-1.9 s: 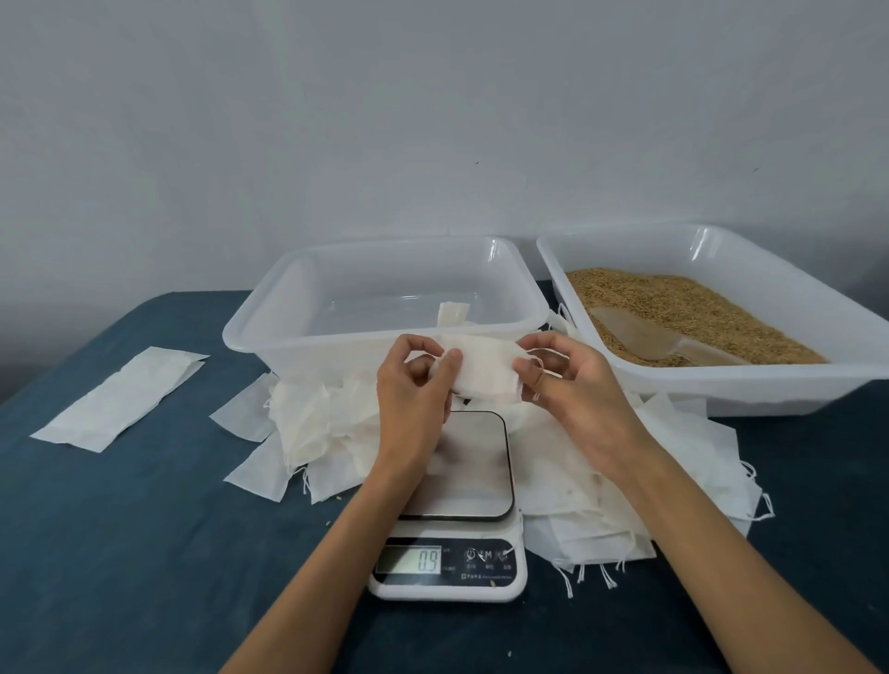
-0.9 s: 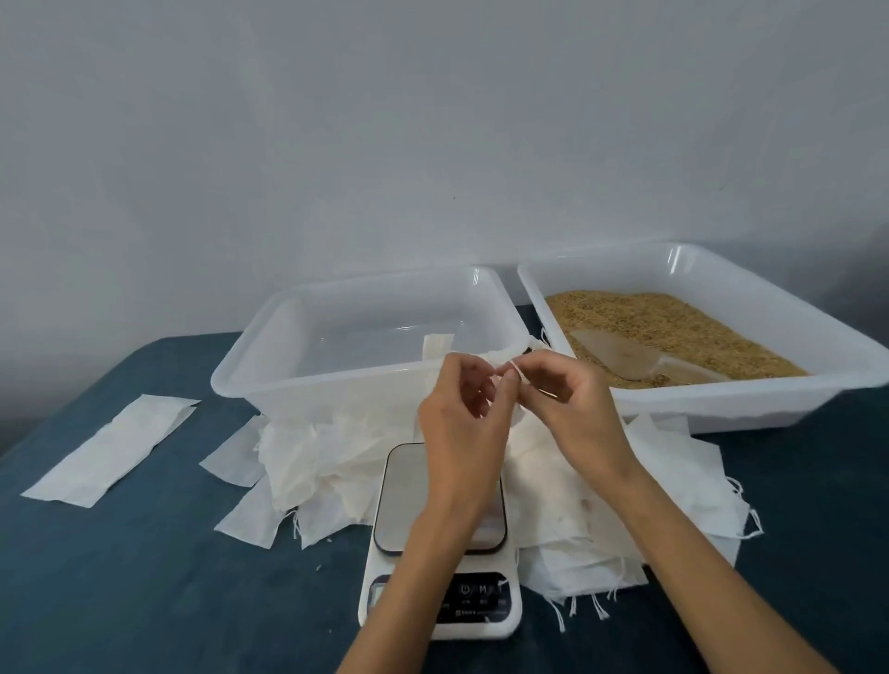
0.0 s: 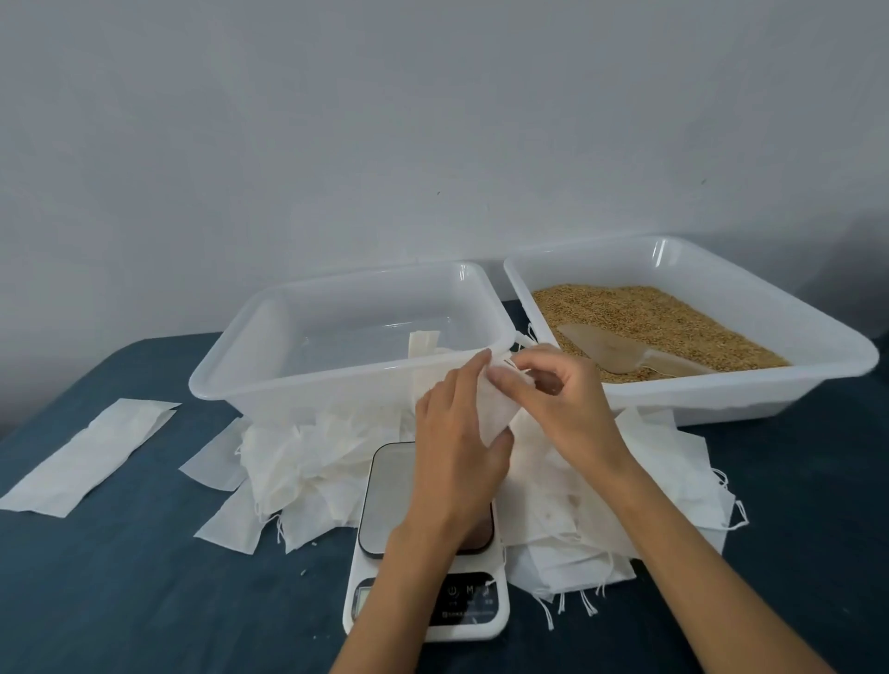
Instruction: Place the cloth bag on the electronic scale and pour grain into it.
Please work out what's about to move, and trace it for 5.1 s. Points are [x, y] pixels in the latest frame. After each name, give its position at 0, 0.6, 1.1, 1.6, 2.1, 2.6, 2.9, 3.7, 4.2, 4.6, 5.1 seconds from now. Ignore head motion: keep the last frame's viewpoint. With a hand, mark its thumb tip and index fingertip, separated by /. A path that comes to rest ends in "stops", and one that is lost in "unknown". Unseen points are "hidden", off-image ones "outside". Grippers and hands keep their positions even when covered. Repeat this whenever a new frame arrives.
white drawstring cloth bag: [495, 400] [497, 406] [504, 413] [513, 411] [511, 392] [508, 398] [504, 406] [426, 428] [413, 413] [403, 417] [399, 419]
clear plastic scoop: [620, 352] [620, 352] [620, 352] [620, 352] [620, 352] [620, 352] [620, 352] [620, 352] [623, 329] [618, 345] [618, 317]
left hand: [503, 429]/[487, 357] [502, 434]/[496, 375] [508, 432]/[498, 367] [521, 419]/[519, 386] [521, 386]/[513, 361] [523, 405]/[521, 378] [503, 421]/[506, 372] [464, 439]/[452, 413] [456, 421]/[436, 406] [447, 423]/[427, 406] [447, 425]/[427, 406]
right hand: [491, 369]/[494, 378] [497, 361]/[512, 400] [493, 364]/[512, 419] [501, 341]/[487, 402] [497, 332]/[498, 393] [510, 303]/[489, 378] [508, 297]/[488, 392] [599, 292]/[607, 294] [673, 340]/[668, 323] [654, 356]/[648, 339] [664, 341]/[657, 323]

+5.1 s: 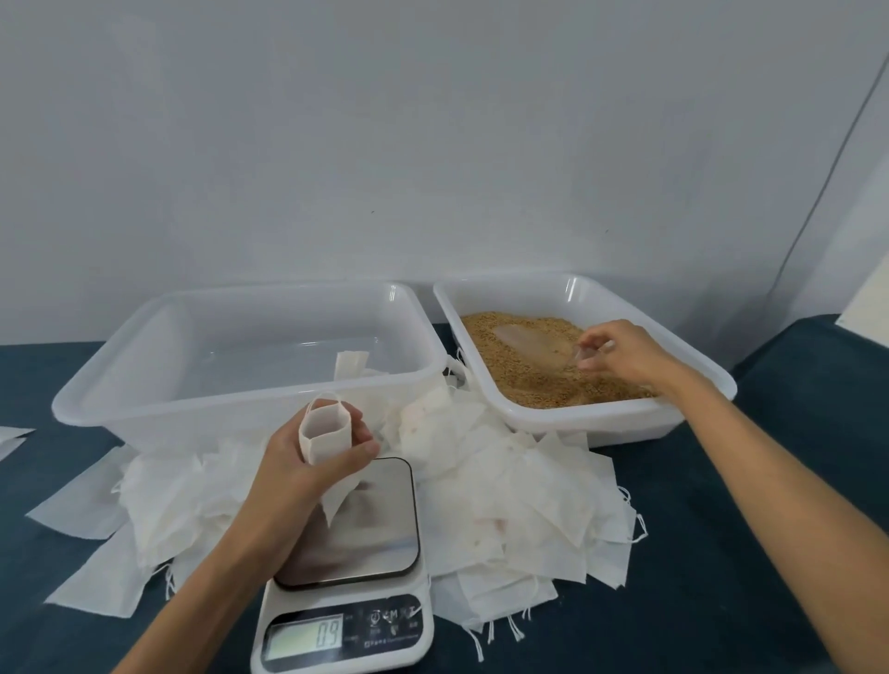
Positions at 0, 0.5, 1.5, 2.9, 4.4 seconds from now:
white drawstring cloth bag: [328, 447] [337, 451] [353, 452] stops
clear plastic scoop: [540, 346] [409, 386] [383, 391] [371, 403] [369, 400]
left hand: [381, 453]/[358, 432] [383, 457]/[363, 437] [392, 460]/[381, 432] stops
right hand: [578, 369]/[572, 353] [476, 384]/[460, 364] [473, 359]/[440, 339] [471, 363]/[439, 343] [469, 353]/[439, 337]

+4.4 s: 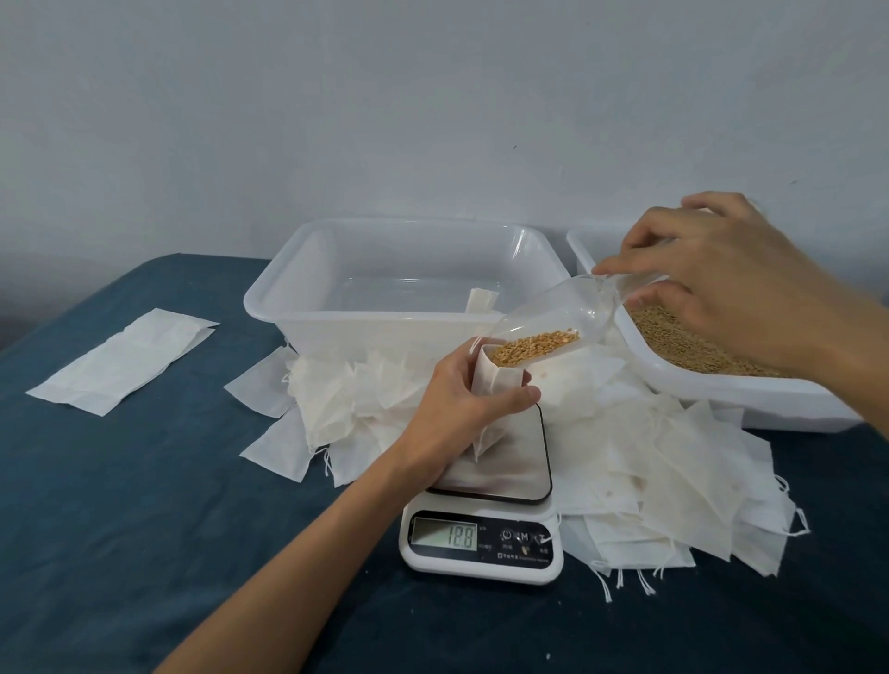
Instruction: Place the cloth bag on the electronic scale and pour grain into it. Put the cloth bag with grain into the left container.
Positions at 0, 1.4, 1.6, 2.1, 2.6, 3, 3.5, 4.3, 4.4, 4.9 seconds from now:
white drawstring cloth bag: [495, 385] [496, 383] [495, 383] [495, 383] [495, 383] [490, 389] [493, 405] [482, 265] [470, 252] [446, 310]
clear plastic scoop: [556, 322] [555, 321] [555, 321] [557, 324] [573, 318] [689, 294] [678, 339] [685, 337] stops
left hand: [532, 396]/[518, 362] [533, 395]/[517, 362] [531, 395]/[516, 362] [532, 394]/[517, 360] [531, 390]/[516, 363] [527, 388]/[508, 345] [503, 363]/[517, 363] [484, 238]/[498, 236] [469, 235]/[482, 240] [458, 295]/[450, 300]
right hand: [638, 297]/[604, 276] [639, 295]/[606, 274] [641, 294]/[608, 274] [638, 303]/[610, 277] [640, 328]/[624, 303] [723, 324]/[734, 303] [714, 359]/[726, 347] [640, 304]/[629, 302] [600, 326]/[591, 321] [577, 350]/[568, 346]

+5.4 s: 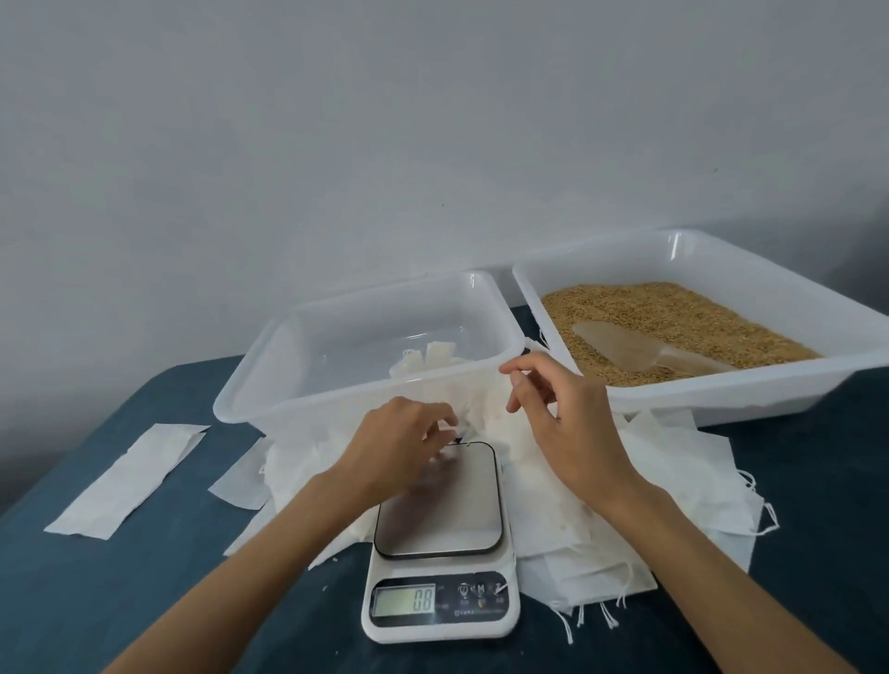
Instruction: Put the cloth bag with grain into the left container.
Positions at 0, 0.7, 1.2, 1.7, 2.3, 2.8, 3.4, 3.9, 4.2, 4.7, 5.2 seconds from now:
white drawstring cloth bag: hidden [454, 420] [449, 417] [463, 389] [467, 399] [486, 418] [481, 423] [470, 399] [471, 398] [483, 396] [472, 399]
left hand: [449, 424]/[454, 427] [447, 421]/[452, 412] [427, 426]/[444, 415] [439, 385]/[440, 391] [434, 394]/[418, 383] [477, 408]/[475, 420] [474, 403]/[478, 415] [456, 406]/[437, 377] [451, 400]/[420, 380] [442, 398]/[445, 388] [434, 399]/[443, 385]
right hand: [516, 374]/[502, 374] [514, 379]/[502, 376] [512, 380]/[502, 377] [503, 383]/[498, 370] [498, 395]/[509, 410] [491, 404]/[500, 398] [488, 399]/[479, 409] [505, 391]/[508, 386] [495, 389]/[504, 411] [514, 374]/[536, 418] [495, 391]/[534, 431]

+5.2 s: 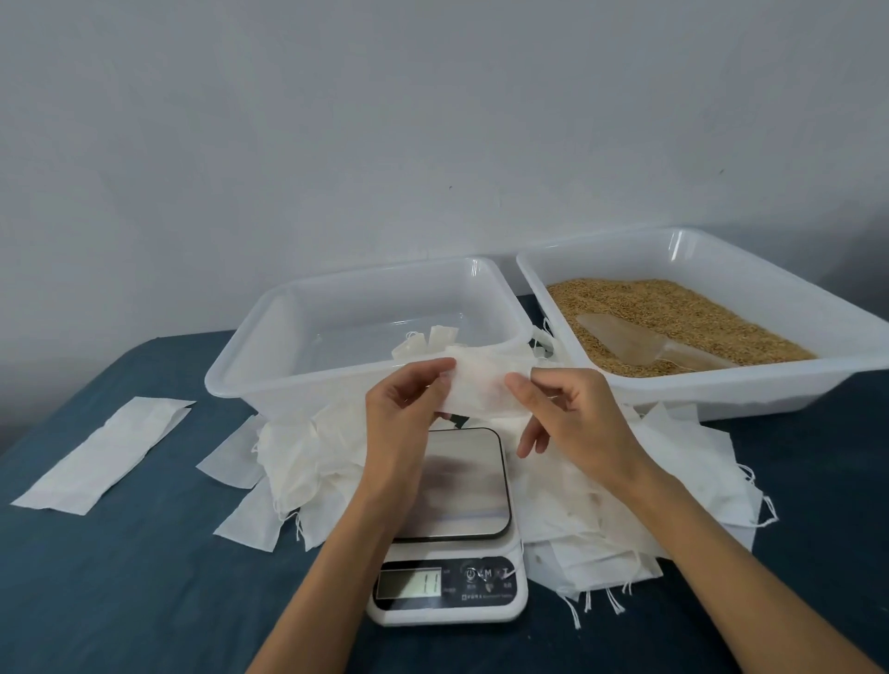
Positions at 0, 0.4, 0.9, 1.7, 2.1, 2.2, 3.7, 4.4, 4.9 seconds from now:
white drawstring cloth bag: [485, 382] [493, 380] [485, 408] [442, 415] [441, 414] [441, 414] [453, 419] [442, 424] [431, 424]
clear plastic scoop: [632, 342] [632, 342] [638, 326] [646, 304] [643, 333] [641, 333] [528, 359] [511, 366] [493, 363]
left hand: [443, 381]/[453, 367] [499, 414]/[489, 345] [509, 425]/[509, 389] [491, 424]/[475, 400] [493, 427]/[472, 403] [485, 425]/[472, 403] [495, 426]/[474, 396] [480, 432]/[469, 399] [477, 436]/[464, 407]
right hand: [510, 374]/[548, 416] [526, 350]/[536, 393] [466, 294]/[478, 412] [698, 318]/[696, 307] [679, 340]/[674, 327] [676, 345]/[676, 328] [578, 339]/[544, 320] [566, 343]/[529, 324] [551, 330]/[514, 316]

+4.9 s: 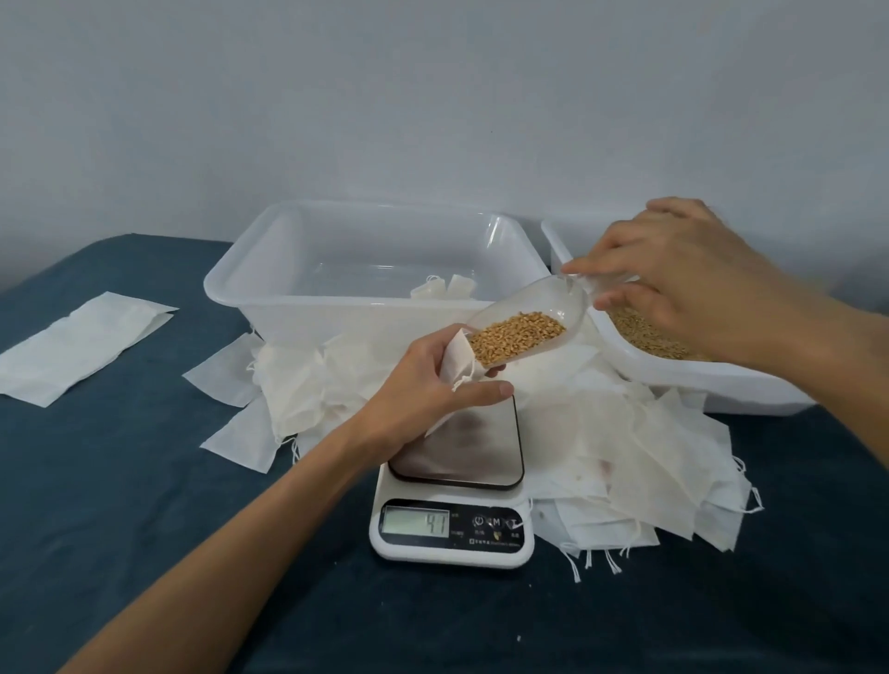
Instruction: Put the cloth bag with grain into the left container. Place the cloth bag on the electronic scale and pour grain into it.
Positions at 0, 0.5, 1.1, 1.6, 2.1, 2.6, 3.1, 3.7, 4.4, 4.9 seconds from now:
white drawstring cloth bag: [457, 370] [461, 373] [466, 378] [466, 379] [464, 378] [463, 376] [462, 378] [460, 379] [451, 275] hidden
clear plastic scoop: [528, 320] [533, 318] [538, 314] [536, 318] [534, 316] [532, 316] [532, 313] [530, 324] [653, 323] [704, 316]
left hand: [506, 389]/[492, 360] [506, 388]/[499, 349] [520, 381]/[519, 327] [514, 387]/[514, 336] [510, 386]/[506, 334] [509, 384]/[506, 333] [508, 381]/[504, 330] [501, 379]/[496, 329] [454, 231]/[477, 243] [362, 261]/[370, 272]
right hand: [604, 294]/[569, 273] [609, 293]/[574, 270] [616, 287]/[582, 263] [618, 290]/[580, 270] [615, 291]/[579, 269] [612, 290]/[578, 269] [618, 287]/[583, 264] [600, 318]/[581, 295] [693, 345]/[702, 341] [567, 314]/[561, 327]

